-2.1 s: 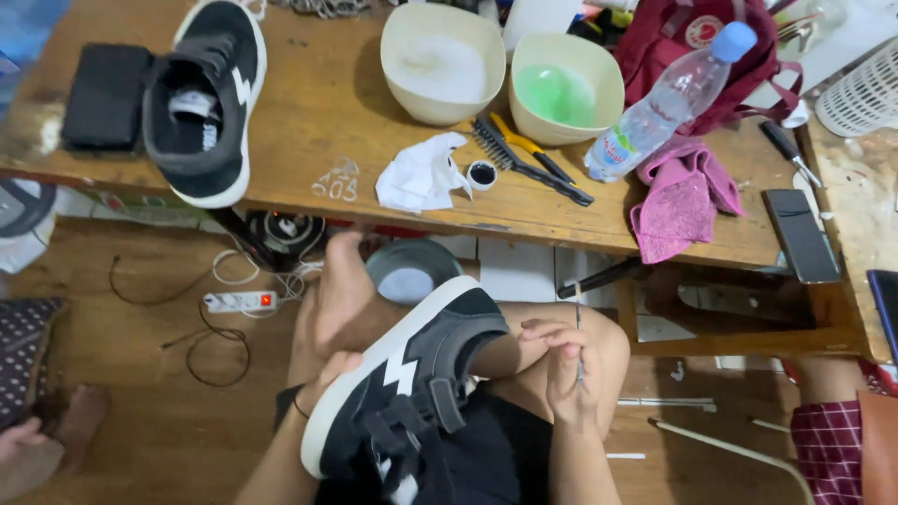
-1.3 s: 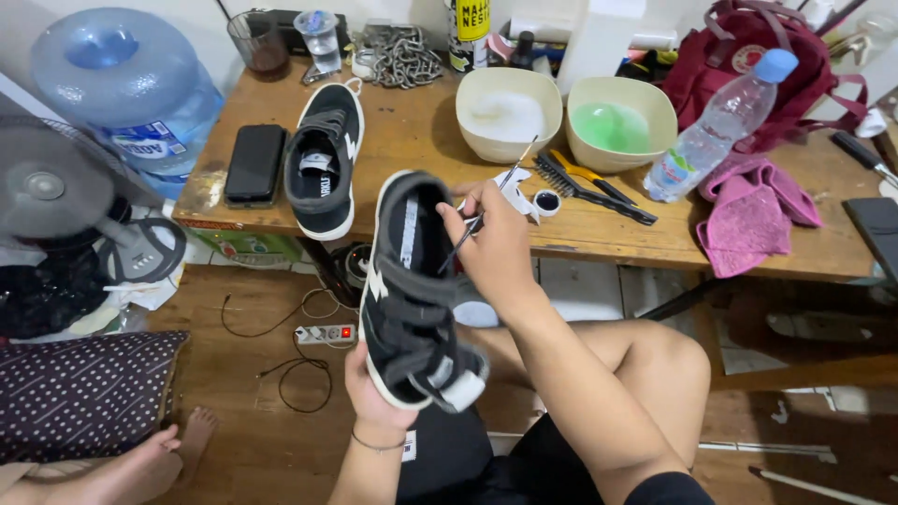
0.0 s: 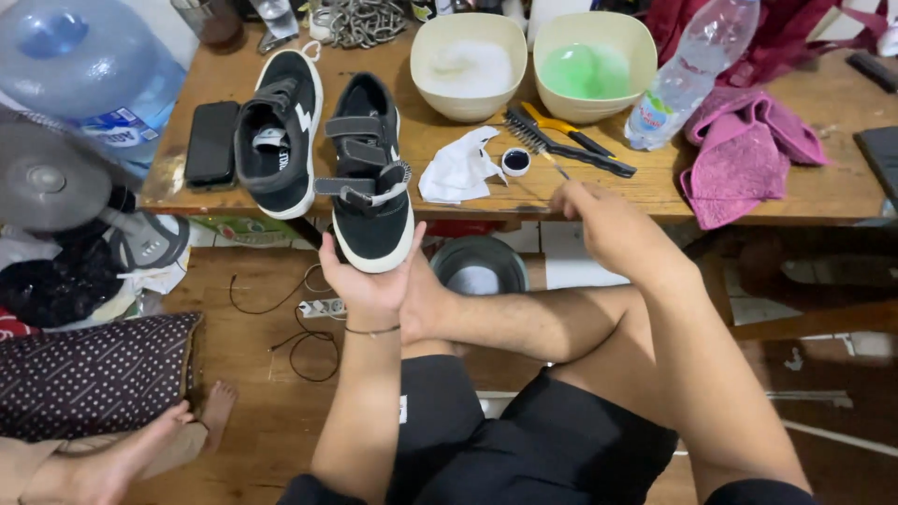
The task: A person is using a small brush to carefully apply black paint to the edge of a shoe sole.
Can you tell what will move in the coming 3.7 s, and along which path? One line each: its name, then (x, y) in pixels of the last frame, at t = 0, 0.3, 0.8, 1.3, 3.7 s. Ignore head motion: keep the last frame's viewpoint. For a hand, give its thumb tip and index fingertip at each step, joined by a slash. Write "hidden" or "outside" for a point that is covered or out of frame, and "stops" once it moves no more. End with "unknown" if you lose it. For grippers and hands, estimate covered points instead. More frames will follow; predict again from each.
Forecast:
thin black paintbrush: (575, 187) (578, 161) (565, 170) (567, 170) (569, 286)
left hand: (323, 220)/(348, 204) (334, 235)/(350, 213) (314, 251)/(343, 259) (283, 300)/(301, 297) unknown
right hand: (585, 209)/(565, 211) (574, 174)/(575, 166) (562, 176)/(564, 171) (574, 179)/(568, 170) (389, 257)/(377, 259)

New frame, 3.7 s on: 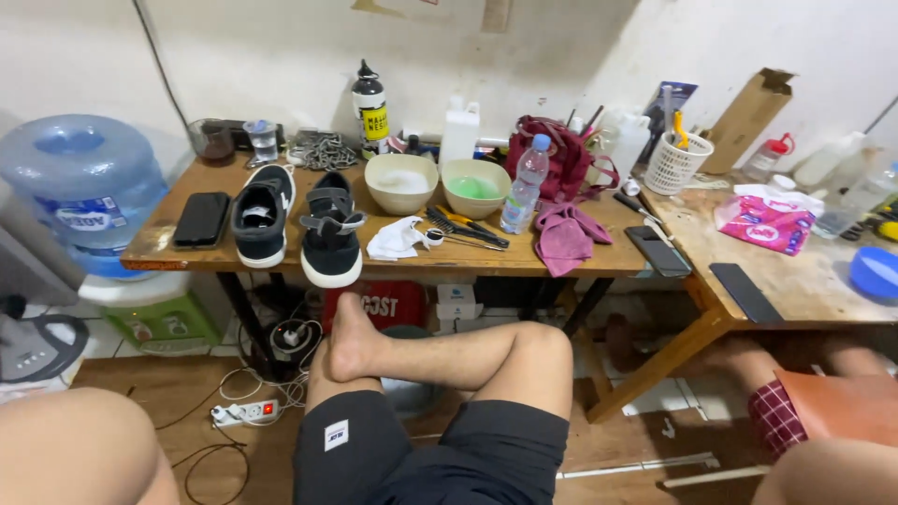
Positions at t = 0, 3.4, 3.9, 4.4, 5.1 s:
black sneaker with open velcro straps: (330, 231) (330, 231) (330, 231) (330, 231) (333, 252)
right hand: (340, 298)/(322, 318) (336, 323)/(320, 308) (347, 307)/(316, 315) (391, 309)/(371, 312) (407, 384)/(414, 385)

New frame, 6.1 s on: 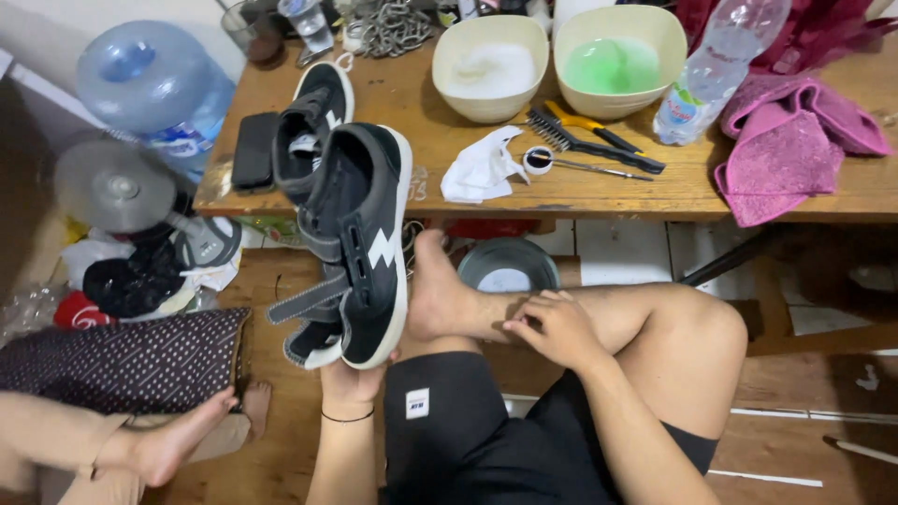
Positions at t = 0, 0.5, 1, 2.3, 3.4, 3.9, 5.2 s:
black sneaker with open velcro straps: (359, 245) (387, 305) (432, 385) (500, 298) (527, 290) (535, 301) (532, 282)
thin black paintbrush: (593, 167) (593, 167) (593, 167) (593, 167) (622, 173) (648, 117) (632, 159)
left hand: (333, 309)/(350, 288) (345, 388)/(351, 319) (343, 408)/(337, 342) (466, 280)/(506, 276) (511, 296)/(549, 281) (510, 299)/(544, 295) (515, 289)/(552, 278)
right hand: (506, 325)/(518, 325) (538, 333)/(533, 334) (721, 457)/(553, 356) (580, 299)/(568, 277) (636, 183)/(634, 174) (647, 153)/(662, 128) (636, 165)/(630, 167)

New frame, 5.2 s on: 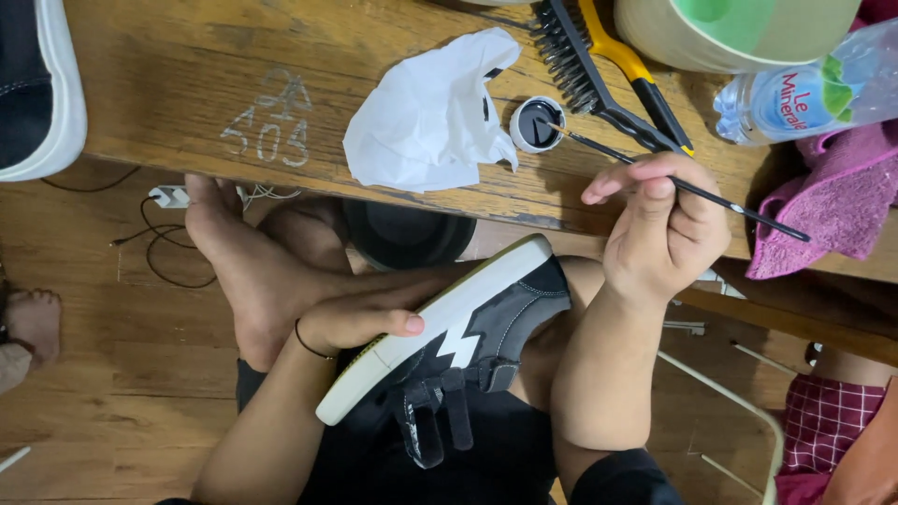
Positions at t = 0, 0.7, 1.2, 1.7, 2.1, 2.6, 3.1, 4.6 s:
black sneaker with open velcro straps: (446, 337) (446, 338) (433, 332) (429, 312) (423, 311) (433, 306) stops
thin black paintbrush: (673, 181) (695, 179) (782, 212) (633, 333) (619, 332) (609, 330) (597, 325) (596, 329)
left hand: (415, 321)/(468, 273) (411, 323)/(460, 278) (393, 319)/(445, 281) (396, 350)/(428, 260) (406, 341)/(423, 259) (417, 342)/(431, 257) stops
right hand: (661, 175)/(646, 168) (683, 175)/(674, 166) (789, 248)/(796, 228) (664, 358)/(641, 348) (616, 342)/(630, 340) (585, 320)/(612, 335) (574, 315)/(596, 331) (578, 318)/(600, 332)

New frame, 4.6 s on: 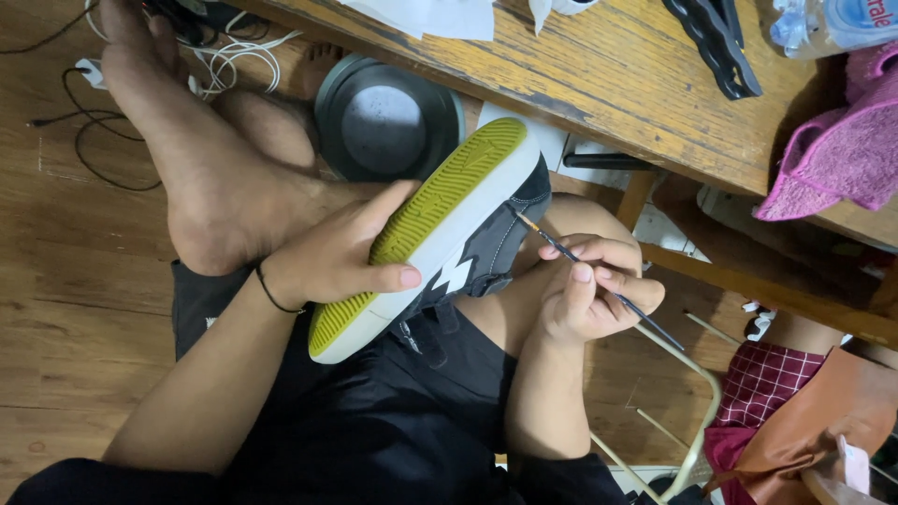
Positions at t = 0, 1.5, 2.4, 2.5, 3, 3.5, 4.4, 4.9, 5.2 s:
thin black paintbrush: (596, 278) (592, 275) (597, 272) (603, 269) (624, 236) (615, 232) stops
left hand: (416, 282)/(430, 193) (415, 283)/(430, 194) (415, 282)/(430, 192) (414, 283)/(431, 194) (419, 291)/(441, 198) stops
right hand: (586, 263)/(606, 278) (581, 262)/(601, 277) (584, 262)/(605, 274) (592, 259)/(616, 269) (604, 238)/(656, 229) (591, 233)/(646, 227) (588, 234)/(654, 225) (592, 228)/(657, 220) (593, 228)/(655, 221)

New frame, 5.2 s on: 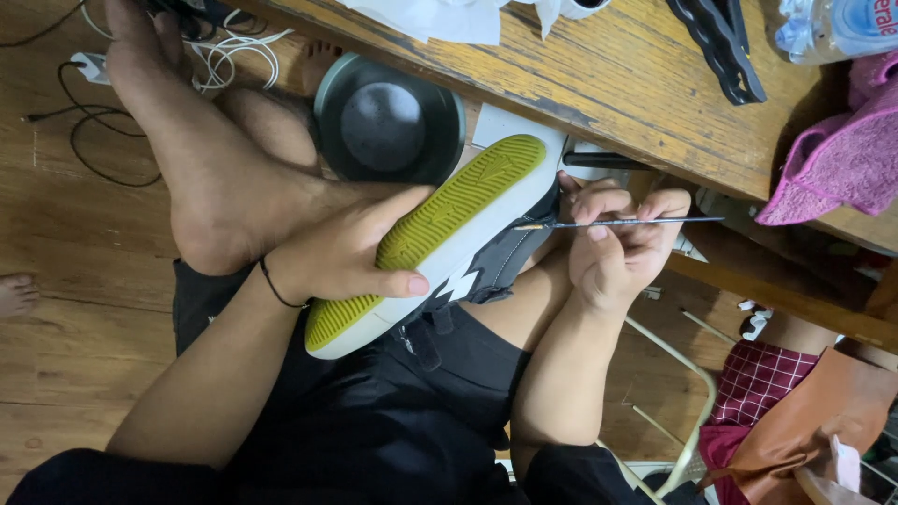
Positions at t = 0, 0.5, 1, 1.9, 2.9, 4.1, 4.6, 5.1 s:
right hand: (591, 224)/(654, 216) (580, 231)/(639, 221) (578, 231)/(636, 221) (577, 231)/(635, 222) (577, 231)/(634, 222) (592, 231)/(645, 222) (578, 226)/(629, 217) (581, 220)/(630, 213)

